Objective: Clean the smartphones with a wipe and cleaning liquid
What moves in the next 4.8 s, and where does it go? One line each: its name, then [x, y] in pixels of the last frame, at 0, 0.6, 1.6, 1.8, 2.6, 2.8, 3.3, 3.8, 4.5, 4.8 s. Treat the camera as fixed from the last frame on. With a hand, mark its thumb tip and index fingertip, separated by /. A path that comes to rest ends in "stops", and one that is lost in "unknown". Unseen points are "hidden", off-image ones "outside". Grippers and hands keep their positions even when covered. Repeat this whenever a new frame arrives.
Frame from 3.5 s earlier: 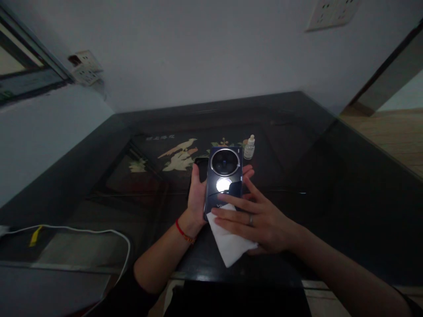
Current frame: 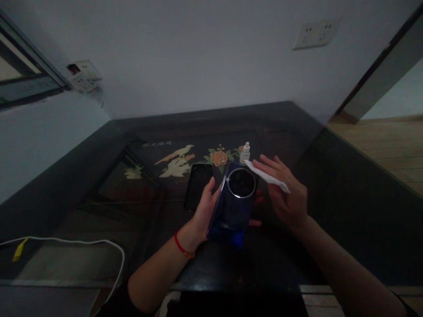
dark blue smartphone: [235, 203] [232, 205] [235, 211] [233, 208] [226, 197] [220, 193] [214, 186] [211, 185] [224, 197] [238, 196]
white folded wipe: [267, 177] [238, 205] [242, 198] [247, 202] [254, 183] [249, 215] [259, 221] [263, 168] [269, 178] [269, 178]
left hand: [215, 177]/[244, 174] [220, 177]/[244, 179] [225, 180]/[248, 182] [222, 179]/[246, 180] [205, 172]/[234, 170] [204, 173]/[233, 171] [197, 171]/[221, 166] [198, 170]/[215, 164] [211, 176]/[228, 176] [235, 191]/[228, 172]
right hand: [269, 183]/[255, 166] [242, 211]/[227, 197] [246, 207]/[230, 191] [250, 211]/[234, 192] [258, 193]/[243, 176] [255, 218]/[236, 198] [258, 226]/[234, 210] [268, 171]/[255, 166] [255, 179]/[245, 173] [237, 193]/[233, 175]

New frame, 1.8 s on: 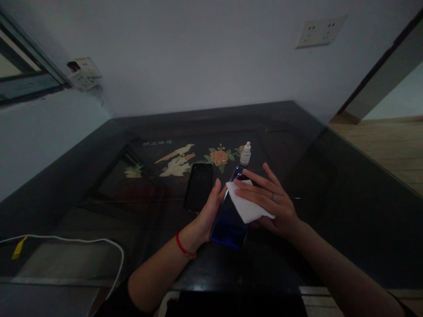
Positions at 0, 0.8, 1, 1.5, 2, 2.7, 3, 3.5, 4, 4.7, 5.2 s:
dark blue smartphone: [233, 208] [226, 197] [221, 193] [214, 186] [211, 185] [224, 197] [238, 197] [244, 193] [245, 186] [241, 190] [236, 190]
black phone case with charm: [199, 187] [199, 187] [199, 187] [199, 187] [199, 187] [199, 187] [199, 187] [201, 188] [211, 188] [223, 190] [234, 192]
white folded wipe: [248, 203] [254, 184] [248, 217] [257, 223] [264, 169] [274, 177] stops
left hand: [222, 179]/[247, 180] [205, 172]/[234, 170] [204, 172]/[233, 171] [198, 171]/[221, 165] [198, 170]/[216, 164] [212, 176]/[228, 176] [236, 191]/[228, 172] [199, 179]/[194, 170] [205, 175]/[206, 173] [230, 184]/[220, 167] [236, 188]/[222, 167]
right hand: [250, 212]/[235, 192] [258, 193]/[244, 176] [255, 218]/[237, 199] [259, 227]/[235, 211] [269, 172]/[256, 166] [256, 179]/[245, 174] [237, 194]/[234, 175] [244, 187]/[242, 169] [246, 184]/[250, 162] [241, 190]/[244, 163] [239, 193]/[245, 166]

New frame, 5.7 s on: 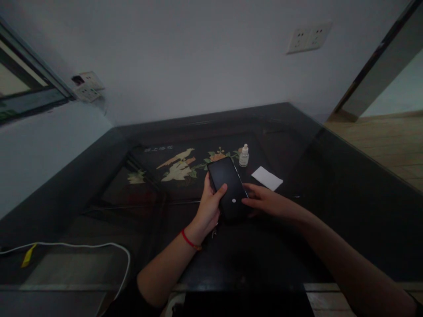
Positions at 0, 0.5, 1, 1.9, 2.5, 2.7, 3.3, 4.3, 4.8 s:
dark blue smartphone: [229, 188] [225, 184] [225, 184] [244, 204] [243, 203] [239, 199] [237, 192] [235, 192] [233, 191]
black phone case with charm: [227, 189] [224, 186] [225, 186] [244, 205] [243, 204] [239, 200] [237, 193] [235, 193] [233, 192]
white folded wipe: [267, 179] [267, 179] [267, 179] [267, 179] [267, 179] [267, 179] [267, 179] [266, 175] [253, 183]
left hand: [228, 183]/[214, 169] [224, 180]/[210, 165] [225, 181]/[209, 165] [245, 200]/[234, 175] [243, 198]/[234, 177] [238, 193]/[226, 177] [230, 188]/[225, 176] [233, 193]/[224, 172] [245, 217]/[248, 200]
right hand: [239, 200]/[233, 185] [240, 203]/[234, 202] [238, 204]/[237, 203] [253, 174]/[247, 178] [252, 174]/[245, 173] [244, 186]/[243, 178] [242, 189]/[241, 174] [263, 176]/[262, 166] [250, 186]/[248, 177]

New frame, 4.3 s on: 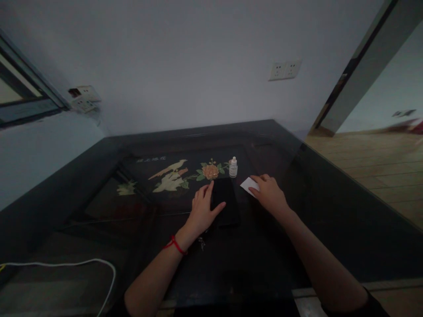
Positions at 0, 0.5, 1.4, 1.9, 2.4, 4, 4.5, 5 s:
dark blue smartphone: [225, 202] [223, 202] [217, 199] stops
black phone case with charm: [225, 203] [223, 202] [217, 200] stops
white folded wipe: [251, 186] [239, 193] [232, 195] stops
small white cleaning liquid bottle: [233, 167] [233, 167] [231, 167] [221, 166] stops
left hand: [223, 203]/[214, 183] [235, 226]/[237, 210] [208, 195]/[206, 185] [204, 195]/[203, 185] [193, 190]/[197, 193] [204, 187]/[200, 178] unknown
right hand: [251, 186]/[250, 177] [239, 196]/[237, 187] [230, 173]/[232, 168] [224, 170]/[227, 165] [250, 178]/[251, 188] [231, 201]/[226, 191] stops

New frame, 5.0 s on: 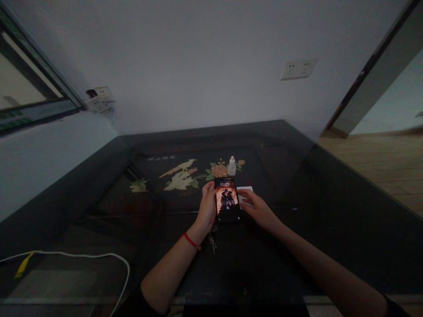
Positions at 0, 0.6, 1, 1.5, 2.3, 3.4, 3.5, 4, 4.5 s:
dark blue smartphone: [227, 200] [227, 200] [228, 200] [226, 199] [231, 198] [238, 207] [238, 207] [231, 209] [226, 209]
black phone case with charm: [227, 201] [227, 201] [228, 200] [226, 200] [231, 199] [238, 205] [238, 205] [231, 207] [226, 208]
left hand: [218, 189]/[214, 183] [218, 189]/[215, 186] [220, 193]/[216, 185] [221, 198]/[219, 191] [222, 190]/[222, 182] [231, 204]/[236, 194] [231, 204]/[236, 195] [228, 202]/[226, 201] [224, 198]/[216, 205]
right hand: [241, 204]/[235, 193] [241, 205]/[236, 198] [239, 205]/[234, 195] [240, 205]/[234, 193] [253, 188]/[248, 177] [265, 212]/[251, 206] [265, 212]/[252, 207] [256, 217]/[252, 213] [251, 220]/[246, 216]

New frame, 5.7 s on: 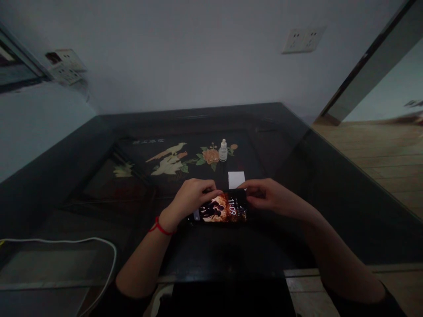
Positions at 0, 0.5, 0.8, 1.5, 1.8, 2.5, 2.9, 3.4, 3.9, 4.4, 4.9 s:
dark blue smartphone: [219, 207] [217, 208] [217, 208] [217, 189] [223, 191] [233, 182] [237, 182] [236, 183] [235, 186] [249, 189] [219, 189]
black phone case with charm: [219, 207] [217, 208] [217, 208] [217, 189] [223, 191] [229, 180] [232, 182] [231, 182] [215, 175] [199, 179] [199, 185]
left hand: [220, 191]/[212, 198] [220, 194]/[213, 199] [220, 194]/[212, 199] [211, 171]/[203, 185] [214, 173]/[227, 180] [227, 192]/[231, 166] [233, 194]/[234, 167] [231, 195]/[234, 169] [219, 180]/[215, 164] [197, 169]/[192, 157] [197, 178]/[188, 159]
right hand: [245, 202]/[232, 196] [245, 205]/[236, 199] [245, 205]/[236, 199] [247, 177]/[241, 164] [244, 178]/[240, 161] [240, 184]/[244, 164] [240, 187]/[249, 168] [240, 187]/[251, 171] [238, 188]/[243, 170] [255, 171]/[258, 160] [206, 165]/[213, 159]

